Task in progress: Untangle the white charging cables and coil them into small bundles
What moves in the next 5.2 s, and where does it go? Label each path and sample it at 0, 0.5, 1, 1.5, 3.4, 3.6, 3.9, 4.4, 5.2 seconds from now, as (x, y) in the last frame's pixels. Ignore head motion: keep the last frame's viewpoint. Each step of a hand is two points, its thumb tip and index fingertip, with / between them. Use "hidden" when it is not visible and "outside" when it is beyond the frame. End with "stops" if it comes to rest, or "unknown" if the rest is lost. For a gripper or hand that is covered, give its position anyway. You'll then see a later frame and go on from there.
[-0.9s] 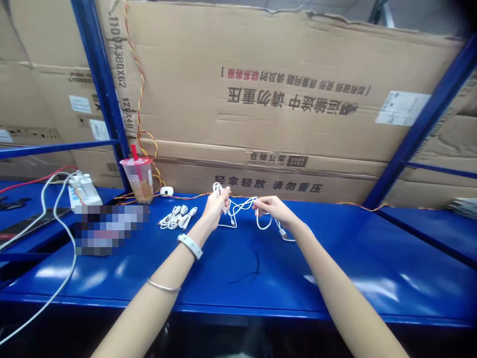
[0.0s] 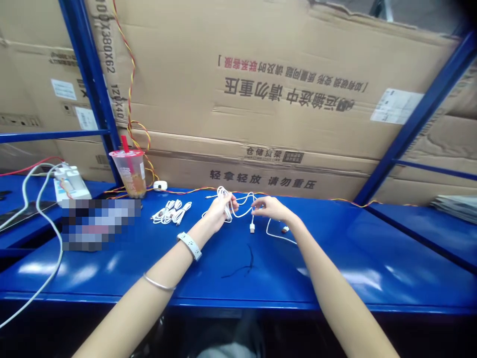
white charging cable: (228, 205) (236, 213) (238, 211) (240, 207) (222, 193) (230, 197) (238, 208) (238, 207) (244, 215)
black twist tie: (236, 271) (236, 271) (236, 271) (236, 271) (242, 259) hidden hidden hidden (244, 212)
left hand: (233, 192)/(234, 199) (254, 213)/(253, 212) (255, 217)/(249, 217) (252, 214)/(250, 217) (227, 193)/(226, 200) (235, 197)/(232, 206) (248, 208)/(240, 217) (245, 212)/(238, 219) (249, 218)/(248, 224)
right hand: (252, 214)/(252, 210) (245, 203)/(248, 202) (244, 203)/(242, 202) (239, 199)/(243, 205) (248, 261)/(246, 264) (240, 217)/(238, 219) (243, 202)/(244, 205) (239, 207)/(239, 208) (240, 204)/(243, 209)

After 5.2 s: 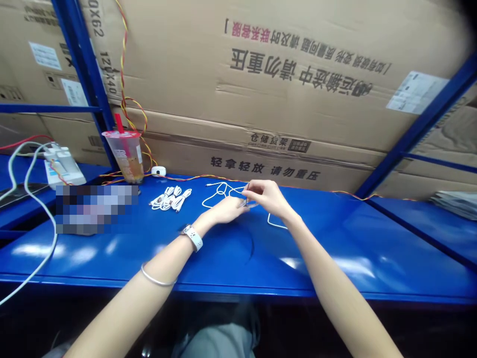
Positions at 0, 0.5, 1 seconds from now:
white charging cable: (246, 204) (258, 200) (240, 181)
black twist tie: (247, 201) (253, 199) (242, 186)
left hand: (251, 207)/(249, 212) (259, 206)/(261, 207) (244, 181)/(241, 188)
right hand: (242, 193)/(245, 197) (251, 188)/(256, 193) (244, 184)/(249, 190)

